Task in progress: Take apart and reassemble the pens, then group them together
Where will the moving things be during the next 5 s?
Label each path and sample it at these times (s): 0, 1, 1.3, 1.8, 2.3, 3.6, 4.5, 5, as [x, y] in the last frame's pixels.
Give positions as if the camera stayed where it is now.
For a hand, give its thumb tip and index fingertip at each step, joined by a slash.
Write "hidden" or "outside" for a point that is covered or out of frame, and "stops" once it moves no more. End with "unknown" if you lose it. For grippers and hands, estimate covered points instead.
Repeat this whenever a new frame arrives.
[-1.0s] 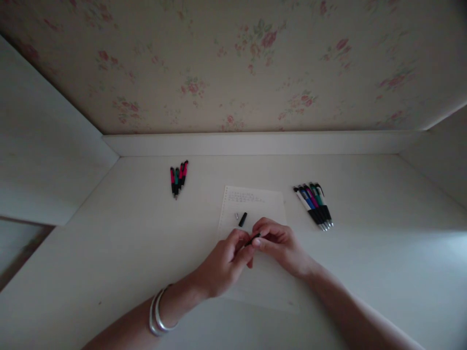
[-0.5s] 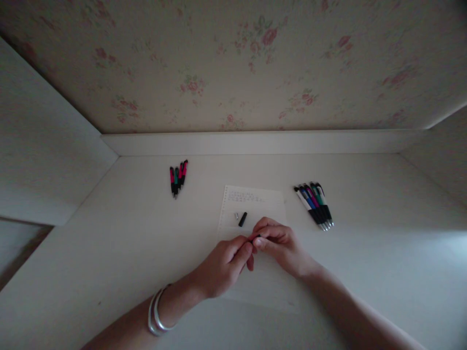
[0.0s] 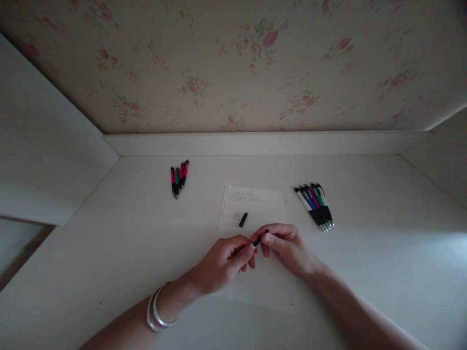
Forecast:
white pen with black trim: [251, 247] [251, 249] [247, 243] [246, 241] [248, 242] [233, 240] [238, 238] [239, 238]
black pen grip sleeve: [244, 220] [243, 220] [256, 215] [270, 211] [262, 220] [239, 225] [247, 226] [247, 225]
silver pen tip cone: [237, 216] [237, 216] [237, 216] [237, 216] [237, 216] [236, 216] [255, 210] [259, 212]
left hand: [256, 248]/[259, 261] [258, 250]/[254, 261] [253, 243]/[248, 252] [252, 241]/[249, 252] [254, 243]/[252, 253] [234, 226]/[240, 237] [242, 228]/[242, 240] [242, 228]/[244, 238]
right hand: [260, 236]/[253, 239] [242, 230]/[245, 210] [252, 222]/[254, 208] [274, 209]/[269, 203] [263, 221]/[261, 214] [242, 220]/[235, 219] [257, 212]/[257, 208] [258, 215]/[261, 201]

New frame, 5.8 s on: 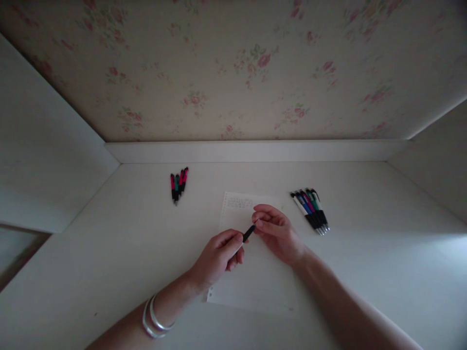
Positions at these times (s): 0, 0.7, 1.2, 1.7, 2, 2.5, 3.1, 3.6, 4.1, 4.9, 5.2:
white pen with black trim: [240, 243] [240, 242] [241, 243] [240, 243] [241, 243] [248, 235] [249, 238] [254, 238] [250, 235] [259, 247] [256, 253]
black pen grip sleeve: [249, 232] [248, 231] [249, 232] [248, 231] [249, 235] [258, 219] [259, 220] [263, 219] [262, 220] [260, 226] [255, 234]
silver pen tip cone: [257, 223] [254, 223] [253, 223] [253, 222] [257, 218] [263, 211] hidden hidden hidden hidden [254, 217]
left hand: [244, 235]/[245, 247] [243, 235]/[245, 246] [243, 235]/[245, 247] [243, 234]/[246, 247] [247, 241]/[247, 248] [246, 239]/[249, 248] [247, 241]/[253, 252] [251, 248]/[249, 259] [248, 244]/[248, 252] [268, 292]/[270, 273] [266, 296]/[269, 281]
right hand: [257, 223]/[255, 209] [256, 222]/[250, 219] [257, 225]/[255, 226] [256, 222]/[247, 217] [254, 227]/[254, 233] [267, 207]/[258, 203] [266, 208]/[257, 207] [269, 203]/[261, 211] [269, 207]/[263, 213] [260, 211]/[252, 217] [250, 225]/[243, 227]

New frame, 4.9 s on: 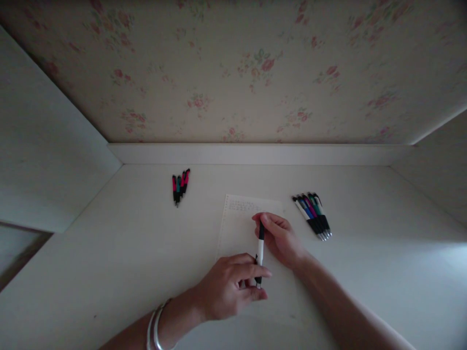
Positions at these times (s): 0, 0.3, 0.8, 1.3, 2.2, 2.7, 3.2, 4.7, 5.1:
white pen with black trim: [260, 252] [258, 258] [254, 258] [273, 250] [285, 213] [290, 209] [303, 205] [278, 211] [280, 211]
black pen grip sleeve: [262, 230] [256, 238] [252, 237] [265, 229] [269, 212] [271, 210] [286, 205] [263, 216] [264, 217]
silver pen tip cone: hidden [256, 222] [251, 222] [259, 214] [260, 211] [262, 208] [277, 204] [258, 217] [259, 220]
sheet of notebook paper: [254, 249] [254, 249] [254, 249] [254, 249] [269, 261] [269, 257] stops
left hand: [269, 299]/[271, 279] [267, 303]/[270, 287] [264, 295]/[271, 291] [257, 279]/[263, 280] [265, 287]/[267, 264] stops
right hand: [262, 215]/[254, 221] [252, 230]/[244, 231] [245, 235]/[237, 231] [260, 220]/[255, 224] [266, 197]/[258, 203] [270, 200]/[271, 202] [288, 187]/[286, 203] [263, 208]/[263, 215] [265, 209]/[265, 216]

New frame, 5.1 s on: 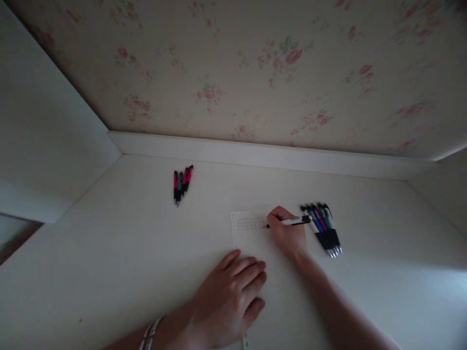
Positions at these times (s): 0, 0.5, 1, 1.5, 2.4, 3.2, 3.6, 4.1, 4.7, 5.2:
white pen with black trim: [289, 222] [290, 228] [311, 245] [305, 236] [314, 227] [323, 233] stops
black pen grip sleeve: [270, 226] [280, 210] hidden hidden hidden hidden hidden hidden [323, 244] [323, 244]
silver pen tip cone: [265, 227] [275, 200] hidden hidden hidden hidden hidden hidden [329, 256] [329, 256]
pink pen with black grip: [176, 186] [176, 186] [176, 186] [176, 186] [176, 186] [176, 186] [177, 185] [165, 180] [235, 239] [248, 248]
left hand: [267, 302]/[271, 277] [267, 303]/[273, 278] [266, 303]/[273, 279] [267, 303]/[273, 280] [269, 305]/[274, 281] [171, 182]/[169, 187] [178, 184]/[172, 189] [171, 179]/[167, 188] [236, 237]/[235, 236] [253, 250]/[248, 248]
right hand: [272, 216]/[271, 224] [272, 216]/[271, 200] [311, 247]/[307, 242] [312, 254]/[302, 251] [306, 244]/[304, 230] [305, 245]/[300, 238] [305, 244]/[301, 238] [308, 249]/[302, 244] [281, 264]/[271, 259] [263, 274]/[255, 266]

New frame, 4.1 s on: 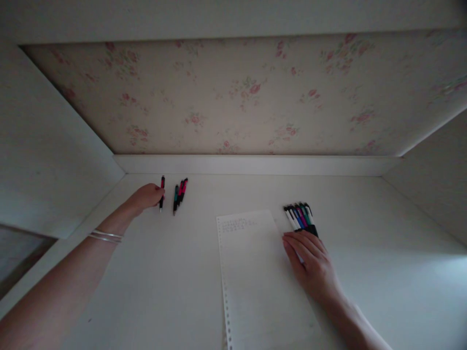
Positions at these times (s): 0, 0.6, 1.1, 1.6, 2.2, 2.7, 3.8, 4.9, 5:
pink pen with black grip: [162, 193] [213, 235] [229, 245] [234, 256] [227, 253] stops
left hand: [167, 192]/[164, 201] [216, 234]/[218, 234] [234, 246]/[232, 246] [245, 262]/[245, 254] [242, 258]/[241, 253] [241, 252]/[237, 265] [239, 251]/[231, 273] [243, 259]/[242, 270] [242, 257]/[238, 273]
right hand: [287, 244]/[281, 240] [260, 257]/[253, 255] [244, 266]/[240, 263] [251, 254]/[247, 254] [251, 250]/[255, 275] [249, 256]/[255, 284] [248, 261]/[255, 283] [251, 253]/[261, 275] [250, 253]/[260, 276]

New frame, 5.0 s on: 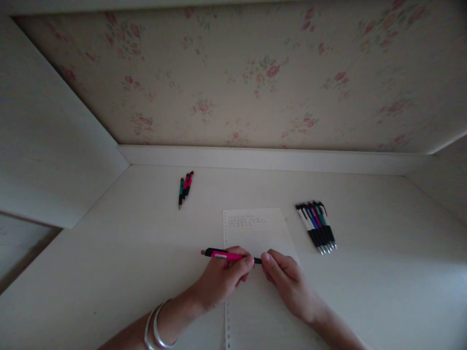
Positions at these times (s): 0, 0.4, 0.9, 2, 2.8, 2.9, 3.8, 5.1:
pink pen with black grip: [236, 257] [236, 257] [233, 252] [242, 250] [255, 258] [253, 258] [250, 261] [251, 257]
left hand: [253, 257]/[248, 274] [250, 257]/[247, 278] [247, 247]/[245, 270] [235, 238]/[242, 241] [258, 263]/[257, 264] [256, 260]/[259, 260] [255, 256]/[248, 280] [257, 262]/[256, 258]
right hand: [262, 253]/[271, 278] [264, 258]/[265, 277] [258, 265]/[258, 255] [268, 252]/[263, 253] [279, 240]/[273, 248] [276, 242]/[271, 249] [268, 244]/[268, 253] [268, 244]/[266, 244]

